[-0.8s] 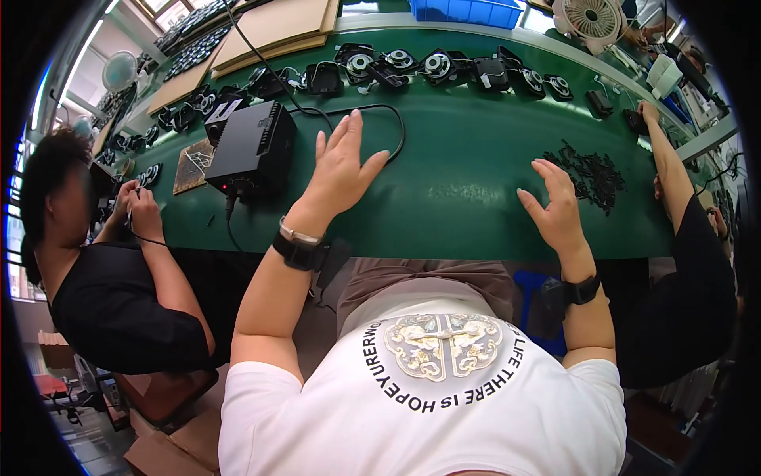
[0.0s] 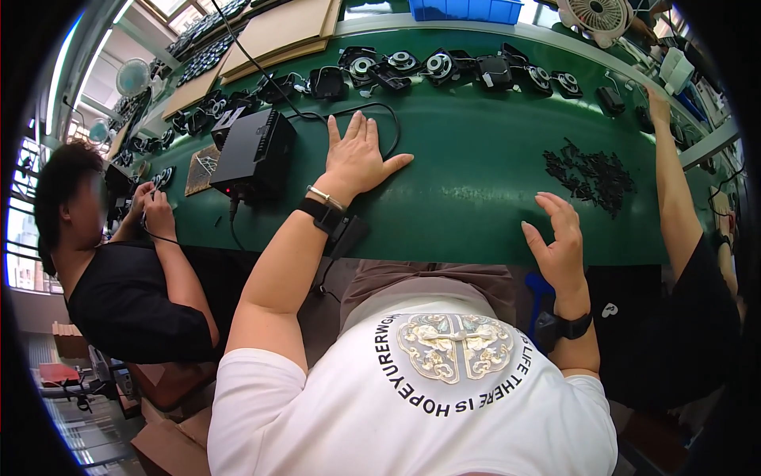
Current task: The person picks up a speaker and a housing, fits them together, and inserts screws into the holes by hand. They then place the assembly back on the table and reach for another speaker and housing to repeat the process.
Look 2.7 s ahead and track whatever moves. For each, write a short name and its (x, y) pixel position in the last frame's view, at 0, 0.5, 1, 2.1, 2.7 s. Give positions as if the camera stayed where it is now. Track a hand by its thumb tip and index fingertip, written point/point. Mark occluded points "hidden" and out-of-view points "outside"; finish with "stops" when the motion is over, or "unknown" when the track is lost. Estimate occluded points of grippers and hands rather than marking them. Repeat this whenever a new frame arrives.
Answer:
black-framed speaker with silver magnet: (567, 83) (567, 83) (567, 83) (567, 83) (561, 97)
black-framed speaker with silver magnet: (537, 79) (537, 79) hidden (531, 67) (527, 65)
black plastic speaker housing: (514, 57) (514, 57) (514, 57) hidden (514, 98)
left hand: (409, 163)/(367, 120) (391, 130)/(366, 98) (434, 107)/(435, 114) (526, 82)/(529, 55) (508, 110)/(521, 81)
right hand: (529, 226)/(539, 199) (538, 153)/(542, 132) (503, 165)/(503, 157) (567, 108)/(579, 90) (554, 114)/(575, 93)

